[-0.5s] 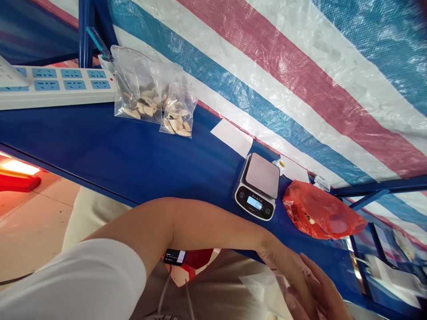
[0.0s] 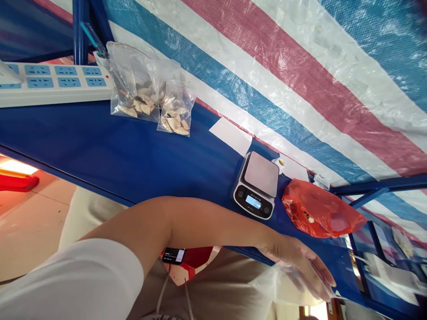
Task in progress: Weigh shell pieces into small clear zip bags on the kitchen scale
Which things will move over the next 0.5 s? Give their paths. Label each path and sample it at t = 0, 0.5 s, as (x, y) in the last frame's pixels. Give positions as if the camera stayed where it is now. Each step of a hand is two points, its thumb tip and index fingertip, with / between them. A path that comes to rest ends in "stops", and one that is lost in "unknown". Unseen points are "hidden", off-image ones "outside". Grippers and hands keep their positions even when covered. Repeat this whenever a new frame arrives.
empty clear zip bag: (292, 284) (280, 285)
left hand: (331, 303)/(330, 289) (315, 307)/(327, 296)

